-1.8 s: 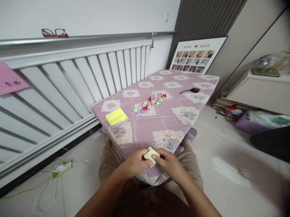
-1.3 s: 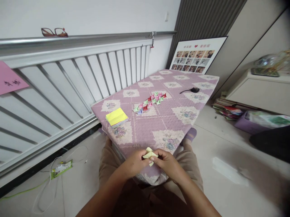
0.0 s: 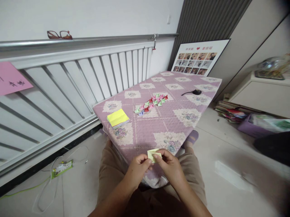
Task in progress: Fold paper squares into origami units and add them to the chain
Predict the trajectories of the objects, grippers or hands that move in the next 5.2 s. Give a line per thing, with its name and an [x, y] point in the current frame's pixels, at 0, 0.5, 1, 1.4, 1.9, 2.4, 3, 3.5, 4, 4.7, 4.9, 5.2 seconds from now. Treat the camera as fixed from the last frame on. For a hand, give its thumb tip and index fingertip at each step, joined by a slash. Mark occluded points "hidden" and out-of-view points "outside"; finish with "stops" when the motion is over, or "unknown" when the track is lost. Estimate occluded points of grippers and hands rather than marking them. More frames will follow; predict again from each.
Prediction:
pale yellow folded origami paper: [154, 155] [154, 156] [153, 161] [152, 162] [154, 162] [155, 159] [155, 158] [156, 166] [155, 168] [152, 172] [152, 170] [153, 169]
left hand: [151, 160]/[153, 162] [150, 160]/[151, 164] [146, 159]/[150, 153] [145, 156]/[146, 150] [148, 161]/[150, 154] [147, 161]/[149, 161] [146, 162]/[149, 161] [148, 159]/[152, 156] [150, 162]/[153, 162] [152, 167]/[150, 167] [149, 163]/[147, 164] [148, 164]/[147, 165]
right hand: [155, 154]/[155, 156] [156, 154]/[158, 151] [160, 164]/[156, 163] [161, 169]/[152, 165] [161, 166]/[156, 163] [159, 161]/[160, 155] [157, 159]/[156, 160] [159, 167]/[159, 170] [159, 167]/[157, 168] [156, 163]/[154, 164] [159, 167]/[153, 159] [156, 162]/[152, 161]

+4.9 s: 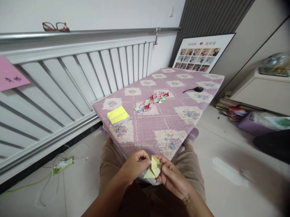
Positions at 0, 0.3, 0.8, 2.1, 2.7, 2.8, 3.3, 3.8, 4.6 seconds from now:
pale yellow folded origami paper: [154, 168] [154, 167] [155, 164] [157, 160] [158, 157] [158, 157] [156, 156] [153, 159] [152, 159]
left hand: [150, 161]/[148, 162] [149, 162]/[148, 163] [148, 163]/[150, 163] [149, 165]/[151, 171] [149, 168]/[151, 172] [147, 167]/[151, 170] [149, 162]/[150, 164] [144, 160]/[146, 163] [140, 161]/[142, 155]
right hand: [161, 165]/[154, 157] [157, 160]/[153, 159] [157, 156]/[155, 154] [155, 155]/[157, 159] [156, 154]/[158, 156] [156, 153]/[158, 156] [155, 154]/[157, 158] [161, 153]/[154, 158] [156, 153]/[156, 155]

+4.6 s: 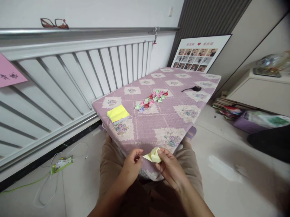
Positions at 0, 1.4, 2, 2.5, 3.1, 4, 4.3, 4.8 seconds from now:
pale yellow folded origami paper: [153, 156] [151, 164] [154, 163] [150, 156] [154, 160] [152, 153] [153, 149] [152, 148]
left hand: [141, 158]/[143, 152] [149, 162]/[149, 153] [148, 159]/[149, 159] [148, 159]/[146, 159] [151, 163]/[151, 166] [151, 158]/[150, 161] [144, 155]/[147, 155] [152, 159]/[156, 153]
right hand: [157, 149]/[157, 152] [155, 162]/[153, 161] [152, 160]/[155, 162] [155, 162]/[154, 155] [157, 155]/[157, 160] [154, 146]/[155, 151] [153, 143]/[154, 146] [154, 143]/[153, 144]

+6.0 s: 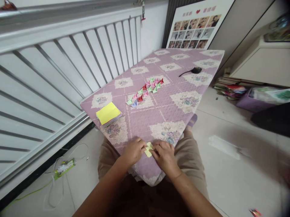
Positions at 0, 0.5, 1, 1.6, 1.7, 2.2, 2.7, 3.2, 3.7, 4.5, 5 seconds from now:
left hand: [145, 148]/[146, 148] [143, 150]/[145, 151] [144, 158]/[149, 154] [143, 154]/[146, 151] [143, 150]/[144, 148] [145, 152]/[144, 147] [145, 152]/[147, 147] [140, 149]/[142, 150] [142, 155]/[142, 156] [142, 151]/[139, 154] [144, 152]/[147, 150]
right hand: [151, 149]/[153, 150] [153, 153]/[151, 153] [155, 156]/[150, 154] [153, 150]/[154, 147] [153, 150]/[154, 148] [153, 150]/[154, 148] [154, 151]/[153, 148] [150, 149]/[150, 150] [150, 153]/[149, 154] [149, 149]/[153, 152] [150, 148]/[152, 151]

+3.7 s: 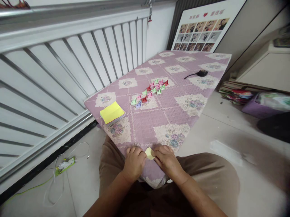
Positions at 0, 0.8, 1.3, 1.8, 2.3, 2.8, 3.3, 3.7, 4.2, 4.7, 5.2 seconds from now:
pale yellow folded origami paper: [150, 153] [149, 152] [150, 152] [149, 152] [148, 151] [147, 149] [147, 151] [148, 157] [146, 159] [147, 160] [147, 162]
left hand: [145, 156]/[145, 157] [145, 152]/[142, 155] [148, 154]/[150, 152] [144, 156]/[149, 150] [145, 154]/[148, 150] [144, 149]/[146, 147] [144, 152]/[147, 150] [145, 155]/[147, 155] [143, 156]/[144, 156] [143, 162]/[145, 150] [146, 162]/[143, 164]
right hand: [154, 155]/[153, 156] [153, 150]/[156, 154] [154, 150]/[156, 152] [153, 155]/[149, 152] [152, 153]/[151, 153] [150, 149]/[150, 152] [149, 151]/[150, 154] [149, 156]/[150, 159] [149, 160]/[145, 161] [149, 166]/[146, 167] [149, 161]/[151, 164]

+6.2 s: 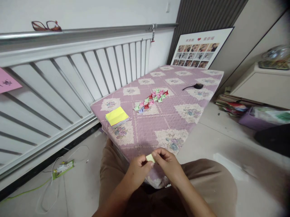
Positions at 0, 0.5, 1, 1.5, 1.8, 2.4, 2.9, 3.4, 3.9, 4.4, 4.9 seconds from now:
left hand: [152, 162]/[151, 167] [151, 163]/[151, 167] [150, 160]/[150, 164] [147, 154]/[147, 153] [147, 154]/[148, 153] [147, 153]/[148, 153] [148, 153]/[149, 153] [147, 155]/[149, 156] [148, 160]/[151, 159] [147, 164]/[152, 159] [148, 155]/[148, 153]
right hand: [152, 152]/[153, 158] [152, 150]/[155, 158] [151, 149]/[152, 154] [152, 151]/[150, 153] [153, 152]/[152, 152] [155, 153]/[153, 152] [155, 154]/[155, 157] [154, 155]/[154, 160] [155, 162]/[151, 159] [154, 155]/[153, 152] [154, 156]/[153, 152]

